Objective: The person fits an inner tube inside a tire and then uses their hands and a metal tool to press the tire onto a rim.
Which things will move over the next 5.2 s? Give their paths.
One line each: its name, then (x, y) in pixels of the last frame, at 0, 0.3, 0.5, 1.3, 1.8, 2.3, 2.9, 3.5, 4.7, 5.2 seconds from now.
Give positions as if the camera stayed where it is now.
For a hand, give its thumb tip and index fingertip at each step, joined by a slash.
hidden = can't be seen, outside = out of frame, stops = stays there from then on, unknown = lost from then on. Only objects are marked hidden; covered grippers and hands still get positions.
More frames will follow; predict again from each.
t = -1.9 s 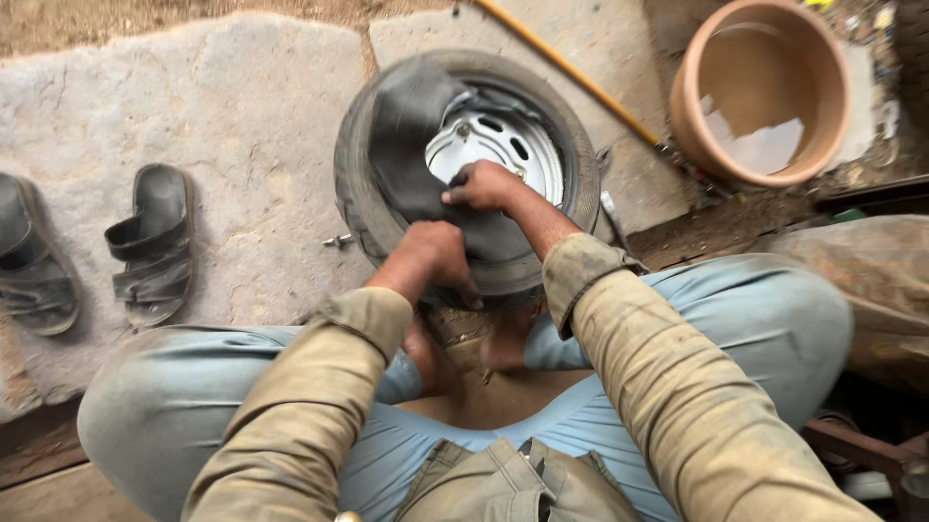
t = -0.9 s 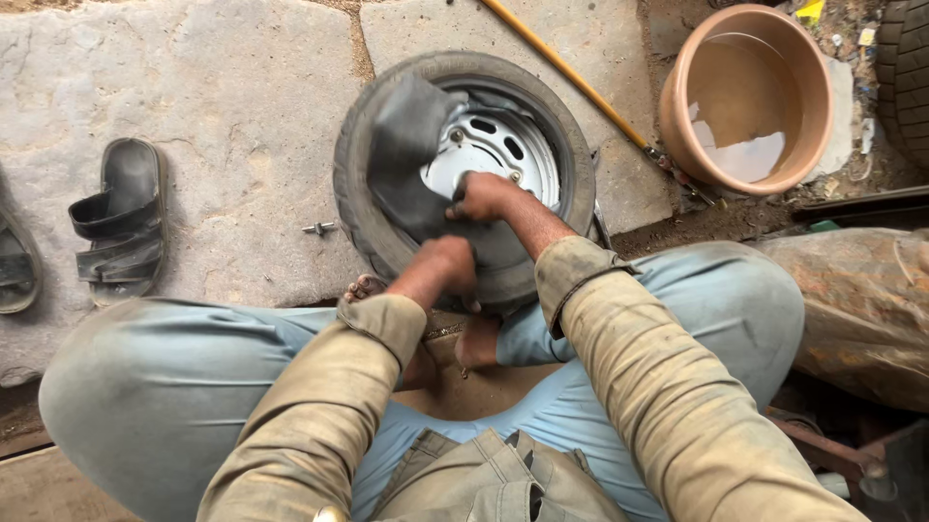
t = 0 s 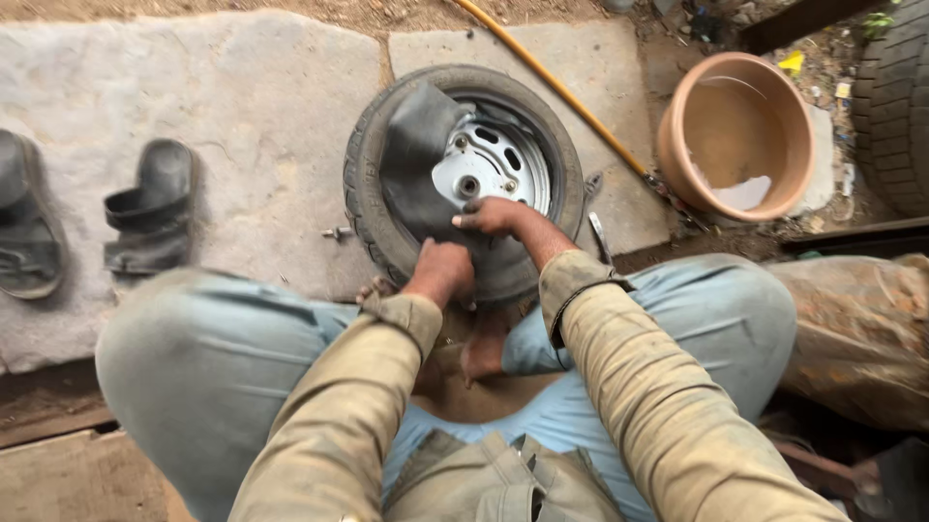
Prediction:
black tire on silver rim: (464, 186) (453, 174) (454, 179) (450, 183) (445, 185) (446, 184) (455, 190) (472, 184) (466, 180) (470, 168)
black rubber inner tube: (412, 171) (417, 171) (416, 175) (415, 179) (414, 181) (414, 180) (423, 184) (443, 215) (427, 210) (420, 204)
left hand: (470, 308)/(461, 273) (462, 302)/(449, 265) (475, 296)/(456, 241) (485, 285)/(484, 257) (481, 286)/(478, 264) (489, 292)/(484, 269) (503, 289)/(488, 273) (566, 229)/(551, 217) (469, 312)/(457, 271) (469, 301)/(455, 265)
right hand: (456, 225)/(465, 221) (461, 260)/(463, 258) (482, 246)/(481, 238) (492, 247)/(514, 239) (503, 241)/(506, 242) (525, 291)/(502, 243) (523, 293)/(517, 258) (553, 202)/(551, 192) (475, 256)/(483, 229) (470, 262)/(485, 258)

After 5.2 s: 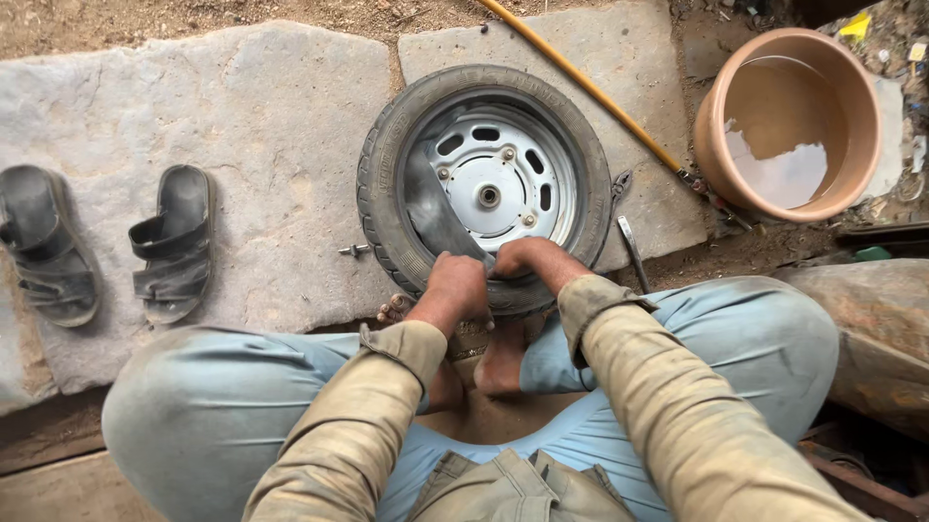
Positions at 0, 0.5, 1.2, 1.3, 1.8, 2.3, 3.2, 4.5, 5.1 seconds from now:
black tire on silver rim: (485, 190) (476, 192) (482, 200) (482, 198) (474, 203) (476, 210) (480, 204) stops
black rubber inner tube: (434, 218) (414, 213) (420, 218) (418, 216) hidden hidden hidden hidden hidden
left hand: (485, 333)/(471, 292) (485, 324)/(478, 284) (490, 279)/(478, 272) (483, 282)/(478, 274) (493, 349)/(477, 304) (493, 325)/(478, 277) (585, 263)/(557, 240) (591, 256)/(572, 246) (589, 250)/(571, 246)
right hand: (487, 279)/(503, 272) (419, 249)/(449, 222) (512, 283)/(515, 271) (511, 285)/(519, 270) (532, 339)/(531, 289) (520, 331)/(530, 300) (585, 217)/(564, 207) (583, 225)/(586, 221) (584, 227)/(583, 215)

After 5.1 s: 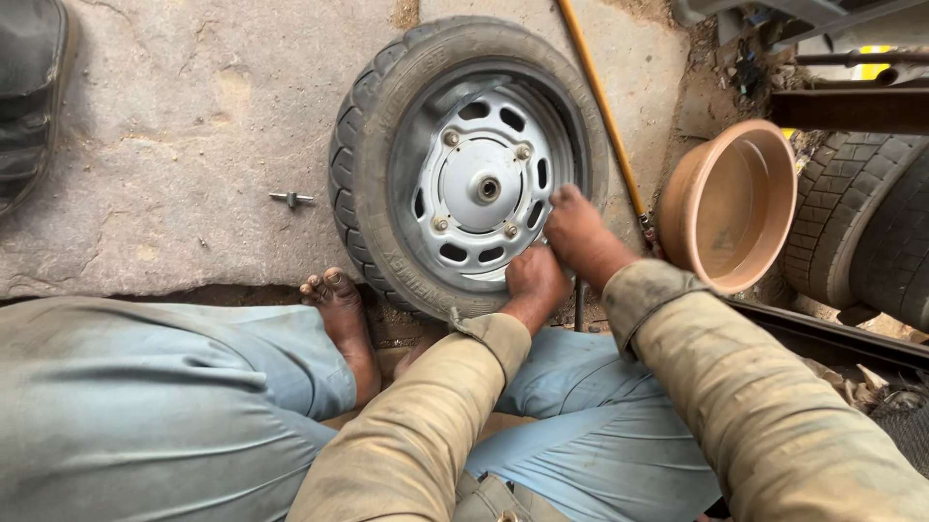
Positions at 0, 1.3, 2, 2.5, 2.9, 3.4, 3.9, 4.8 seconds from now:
black tire on silver rim: (470, 173) (487, 178) (507, 176) (494, 182) (494, 181) (505, 182) (480, 162) (472, 150)
left hand: (563, 276)/(544, 262) (466, 91)/(470, 4) (479, 104)/(474, 7) (462, 71)/(461, 10) (474, 83)/outside (443, 120)/(400, 40) (429, 34)/outside (476, 21)/outside
right hand: (566, 249)/(569, 237) (492, 136)/(515, 96) (499, 125)/(524, 89) (482, 121)/(506, 83) (483, 107)/(498, 80) (486, 85)/(500, 82) (500, 65)/(521, 73) (482, 62)/(512, 52)

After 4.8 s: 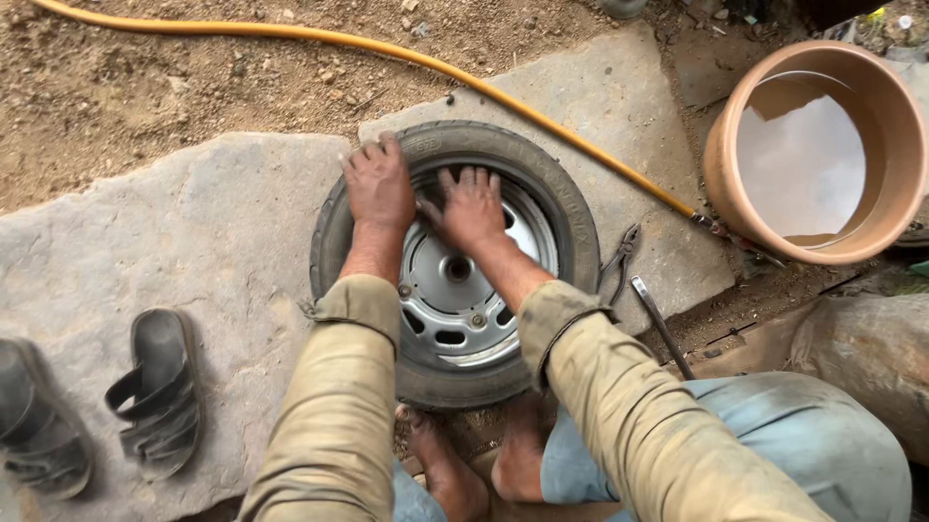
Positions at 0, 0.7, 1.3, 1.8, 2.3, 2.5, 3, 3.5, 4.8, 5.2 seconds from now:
left hand: (397, 173)/(380, 127) (357, 241)/(316, 197) (387, 215)/(354, 143) (363, 185)/(353, 151) (387, 220)/(335, 156) (369, 199)/(332, 160) (369, 190)/(338, 170) (361, 192)/(339, 162) (351, 241)/(295, 216) (350, 234)/(306, 224)
right hand: (417, 200)/(442, 167) (430, 205)/(466, 177) (422, 228)/(433, 178) (432, 219)/(429, 175) (405, 194)/(422, 168) (406, 196)/(427, 171) (389, 194)/(427, 167) (389, 235)/(386, 194) (364, 225)/(380, 187) (364, 236)/(380, 198)

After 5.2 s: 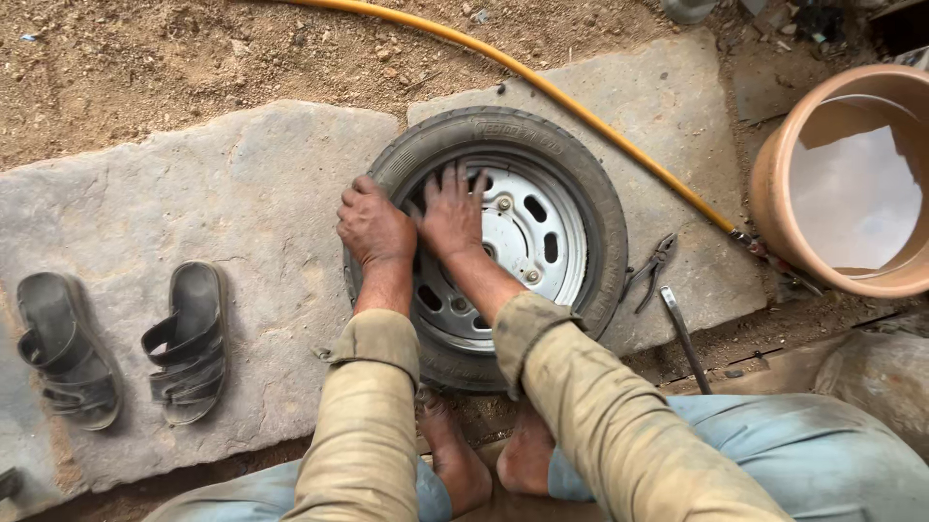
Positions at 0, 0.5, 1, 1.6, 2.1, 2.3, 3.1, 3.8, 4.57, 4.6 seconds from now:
black tire on silver rim: (485, 249) (484, 253) (490, 254) (468, 261) (468, 265) (469, 263) (474, 263) (463, 269) (486, 260) (487, 260)
left hand: (397, 207)/(356, 191) (384, 202)/(358, 186) (398, 247)/(337, 238) (392, 178)/(381, 149) (400, 216)/(364, 157) (388, 232)/(334, 192) (371, 220)/(345, 193) (367, 245)/(321, 209) (407, 193)/(393, 150) (408, 194)/(394, 146)
right hand: (409, 210)/(428, 175) (415, 228)/(399, 195) (404, 233)/(410, 199) (433, 214)/(434, 173) (431, 210)/(427, 187) (432, 207)/(428, 185) (399, 247)/(387, 210) (400, 242)/(404, 196) (429, 230)/(425, 191) (432, 229)/(428, 190)

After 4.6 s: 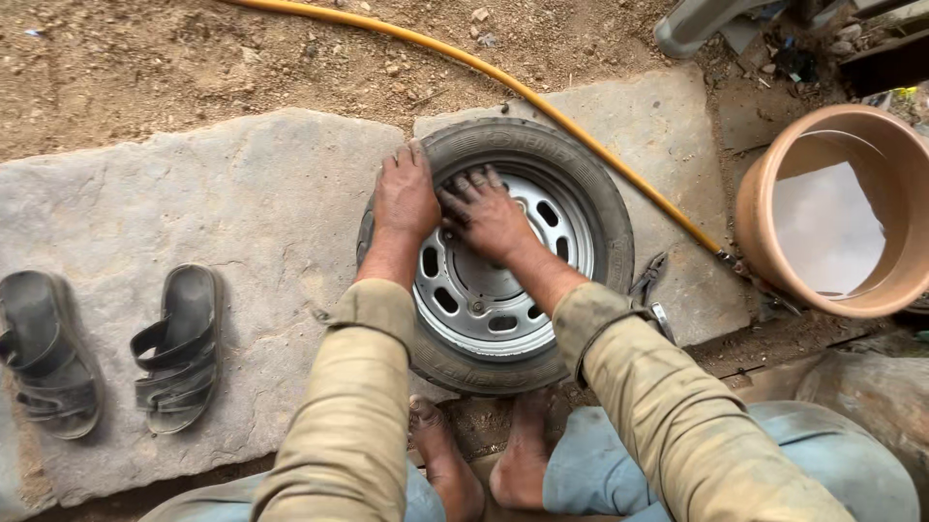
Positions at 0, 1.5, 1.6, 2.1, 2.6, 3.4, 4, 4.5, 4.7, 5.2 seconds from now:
black tire on silver rim: (495, 255) (502, 243) (499, 245) (503, 242) (505, 241) (503, 244) (497, 243) (497, 244) (504, 246) (509, 243)
left hand: (421, 187)/(409, 140) (431, 208)/(375, 165) (425, 204)/(376, 163) (408, 189)/(380, 165) (404, 189)/(381, 163) (420, 259)/(355, 202) (437, 186)/(395, 136) (427, 182)/(397, 142) (424, 182)/(402, 140) (425, 236)/(366, 194)
right hand: (443, 223)/(440, 185) (440, 194)/(446, 163) (443, 193)/(445, 163) (431, 186)/(449, 161) (433, 227)/(425, 190) (455, 201)/(454, 175) (450, 196)/(467, 161) (443, 202)/(455, 169) (441, 219)/(436, 184) (444, 208)/(440, 183)

